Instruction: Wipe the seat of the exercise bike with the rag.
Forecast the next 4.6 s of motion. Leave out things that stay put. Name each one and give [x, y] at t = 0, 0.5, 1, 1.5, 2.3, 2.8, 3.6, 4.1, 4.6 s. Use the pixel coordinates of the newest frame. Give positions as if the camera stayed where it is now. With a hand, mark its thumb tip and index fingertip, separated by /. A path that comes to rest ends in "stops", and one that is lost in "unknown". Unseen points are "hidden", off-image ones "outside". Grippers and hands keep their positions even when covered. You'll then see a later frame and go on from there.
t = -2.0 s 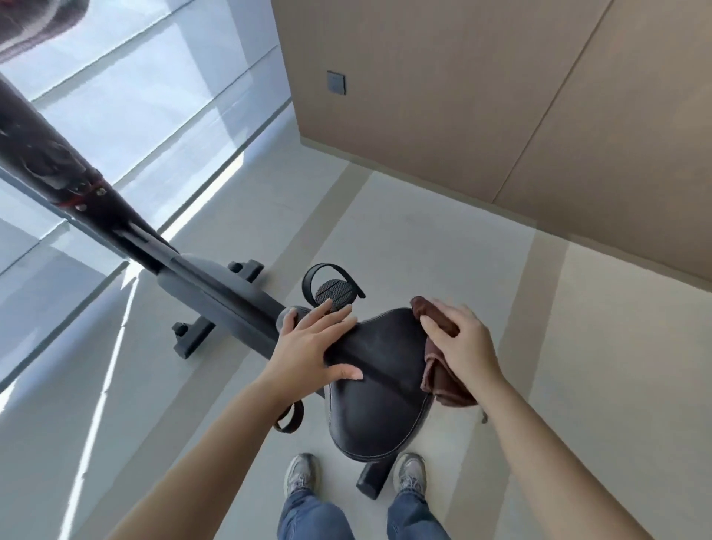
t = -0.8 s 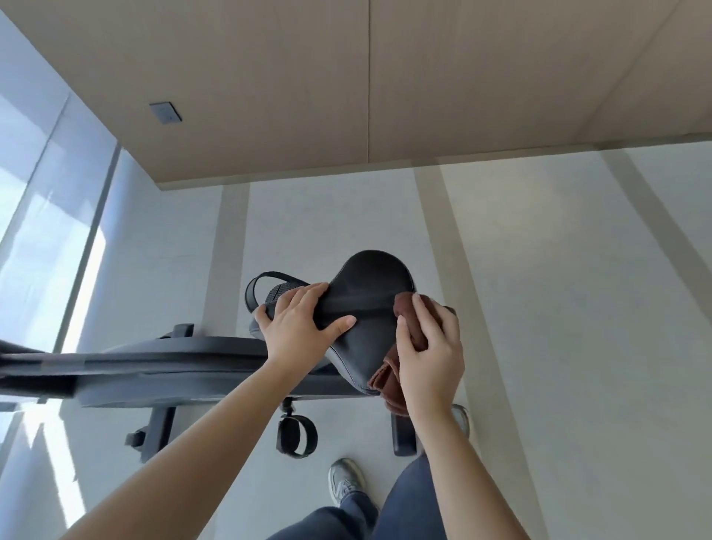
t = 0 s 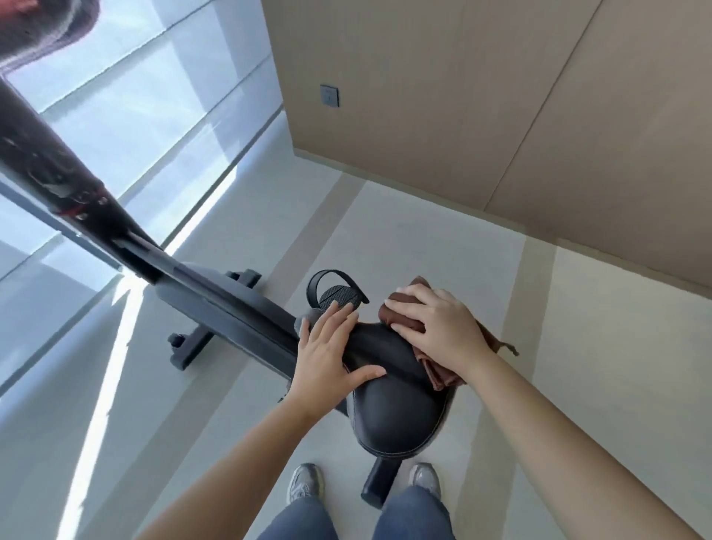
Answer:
brown cloth rag: [434, 336] [415, 345] [435, 349] [435, 349] [371, 342] [422, 337] [376, 353] [332, 343] [337, 396]
left hand: [390, 362]/[358, 310] [387, 394]/[357, 366] [396, 404]/[370, 388] [401, 406]/[363, 393] [404, 412]/[371, 404] [446, 387]/[409, 423] [436, 388]/[405, 421] [423, 394]/[404, 421] [425, 402]/[403, 424]
right hand: [393, 324]/[386, 305] [368, 353]/[354, 340] [406, 367]/[386, 354] [402, 367]/[384, 351] [357, 384]/[336, 383] [418, 374]/[394, 387] [383, 403]/[370, 429] [355, 381]/[362, 412] [365, 429]/[377, 458]

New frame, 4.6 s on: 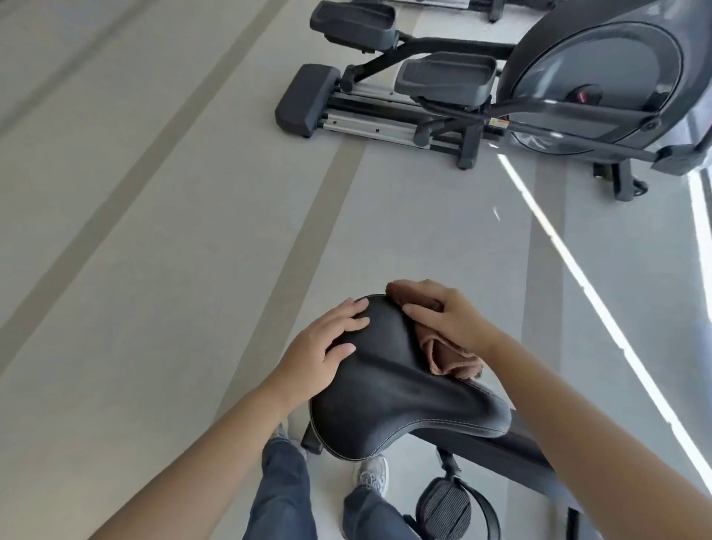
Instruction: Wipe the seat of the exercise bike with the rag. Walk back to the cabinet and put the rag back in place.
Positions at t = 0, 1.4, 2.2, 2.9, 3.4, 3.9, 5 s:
brown cloth rag: [436, 334] [512, 425] [420, 387] [41, 264] outside outside outside
left hand: [350, 342]/[371, 317] [378, 356]/[381, 316] [325, 347]/[332, 317] [10, 280]/[13, 264] outside outside outside
right hand: [403, 311]/[390, 290] [467, 377]/[456, 363] [386, 348]/[379, 320] [3, 245]/[17, 232] outside outside outside

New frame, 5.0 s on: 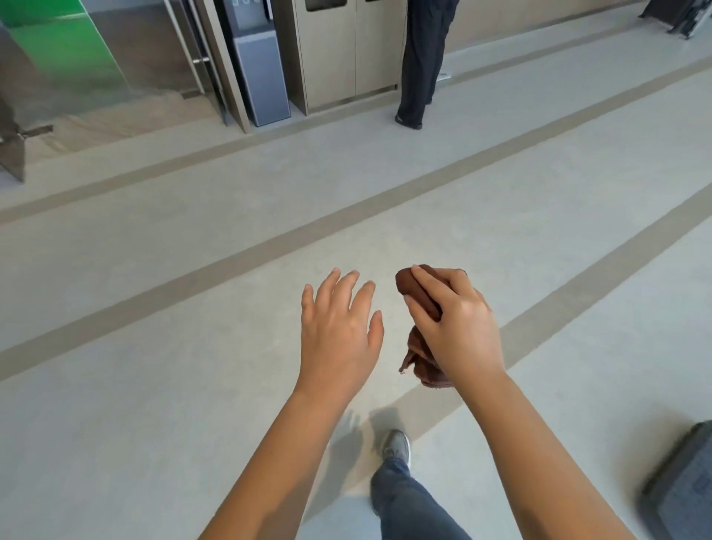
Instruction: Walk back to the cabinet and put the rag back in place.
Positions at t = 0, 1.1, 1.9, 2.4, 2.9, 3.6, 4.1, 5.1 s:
brown cloth rag: [424, 326] [314, 42] outside outside outside outside outside outside
left hand: [373, 311]/[365, 294] [293, 47]/[290, 38] outside outside outside outside outside outside
right hand: [408, 297]/[410, 269] [304, 30]/[304, 20] outside outside outside outside outside outside

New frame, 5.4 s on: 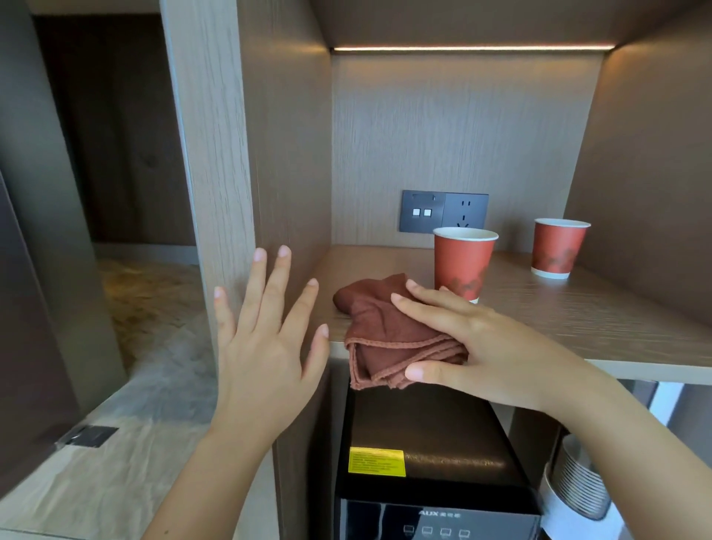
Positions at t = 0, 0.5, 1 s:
brown cloth rag: [394, 331] [328, 314] [315, 289]
left hand: [317, 320]/[307, 281] [279, 309]/[258, 251] [270, 309]/[247, 248]
right hand: [409, 373]/[386, 288] [313, 333]/[314, 272] [292, 297]/[308, 251]

